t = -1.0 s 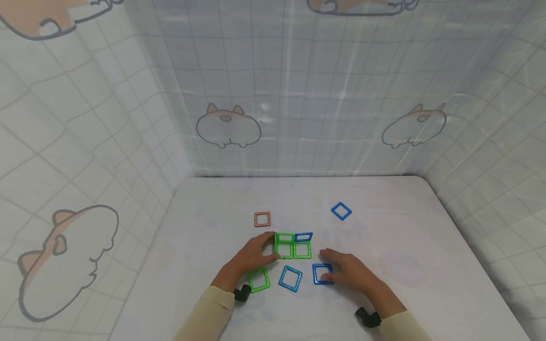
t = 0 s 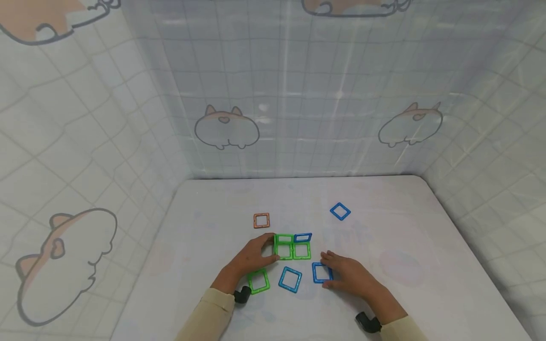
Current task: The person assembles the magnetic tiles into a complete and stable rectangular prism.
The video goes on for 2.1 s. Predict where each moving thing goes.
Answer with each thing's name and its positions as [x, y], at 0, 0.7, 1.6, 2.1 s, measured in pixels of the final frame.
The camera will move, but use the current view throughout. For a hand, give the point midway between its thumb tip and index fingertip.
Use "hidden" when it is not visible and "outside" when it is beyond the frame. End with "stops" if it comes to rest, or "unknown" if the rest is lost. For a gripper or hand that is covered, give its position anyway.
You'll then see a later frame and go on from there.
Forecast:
blue square magnetic tile: [322, 273] [322, 261] [325, 254] [325, 255]
right hand: [313, 275] [315, 267] [324, 256] [322, 265]

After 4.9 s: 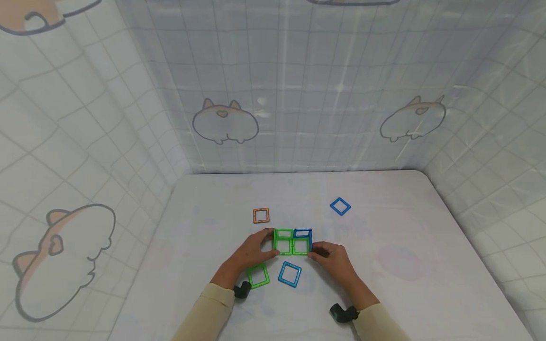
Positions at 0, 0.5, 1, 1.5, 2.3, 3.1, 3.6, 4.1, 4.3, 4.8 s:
right hand: [302, 254] [318, 248] [330, 237] [336, 228] [339, 212] [340, 208] [342, 207] [339, 213] [337, 215] [332, 219]

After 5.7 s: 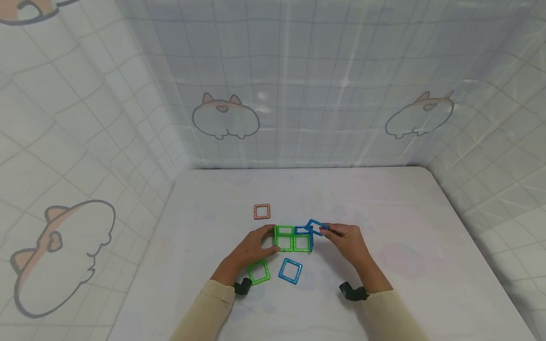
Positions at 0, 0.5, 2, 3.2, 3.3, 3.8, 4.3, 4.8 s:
blue square magnetic tile: [317, 227] [303, 231] [285, 243] stops
right hand: [314, 231] [299, 235] [282, 245] stops

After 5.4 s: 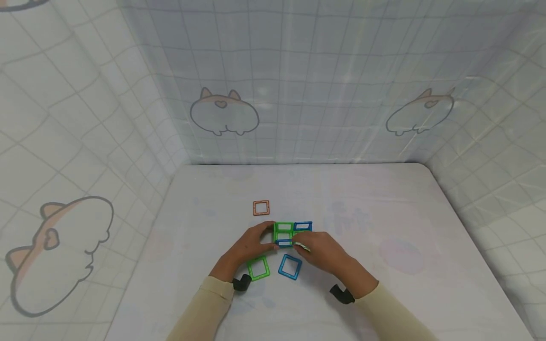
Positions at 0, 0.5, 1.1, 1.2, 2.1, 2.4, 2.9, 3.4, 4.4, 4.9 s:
light blue and orange square magnetic tile: [290, 267] [290, 267] [289, 267] [289, 267] [289, 263] [289, 259] [291, 258] [295, 252] [301, 247] [303, 245]
left hand: [271, 237] [271, 238] [271, 237] [271, 237] [271, 237] [270, 237] [270, 237] [271, 233] [289, 246] [290, 248]
right hand: [285, 249] [285, 270] [282, 275] [282, 276] [281, 269] [284, 266] [290, 263] [293, 257] [300, 250] [303, 247]

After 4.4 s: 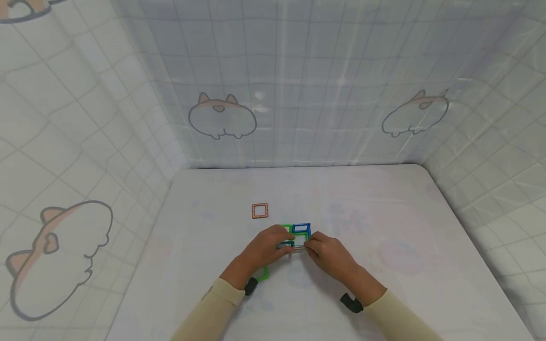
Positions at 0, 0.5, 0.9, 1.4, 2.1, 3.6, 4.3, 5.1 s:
left hand: [287, 248] [288, 250] [289, 249] [289, 249] [288, 249] [289, 248] [281, 244] [261, 247]

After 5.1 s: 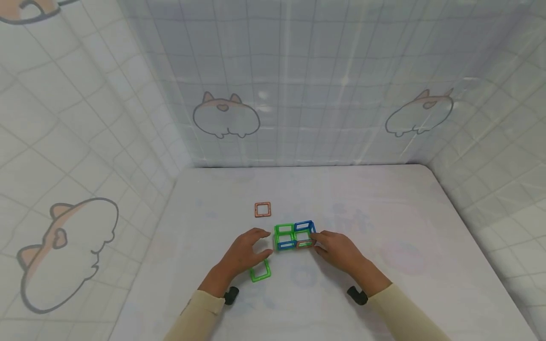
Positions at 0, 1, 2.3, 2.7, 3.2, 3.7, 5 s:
green square magnetic tile: [259, 269] [259, 268] [263, 264] [264, 259] [266, 249] [270, 240] [287, 234]
left hand: [264, 245] [257, 268] [262, 268] [263, 262] [265, 251] [269, 242] [284, 235]

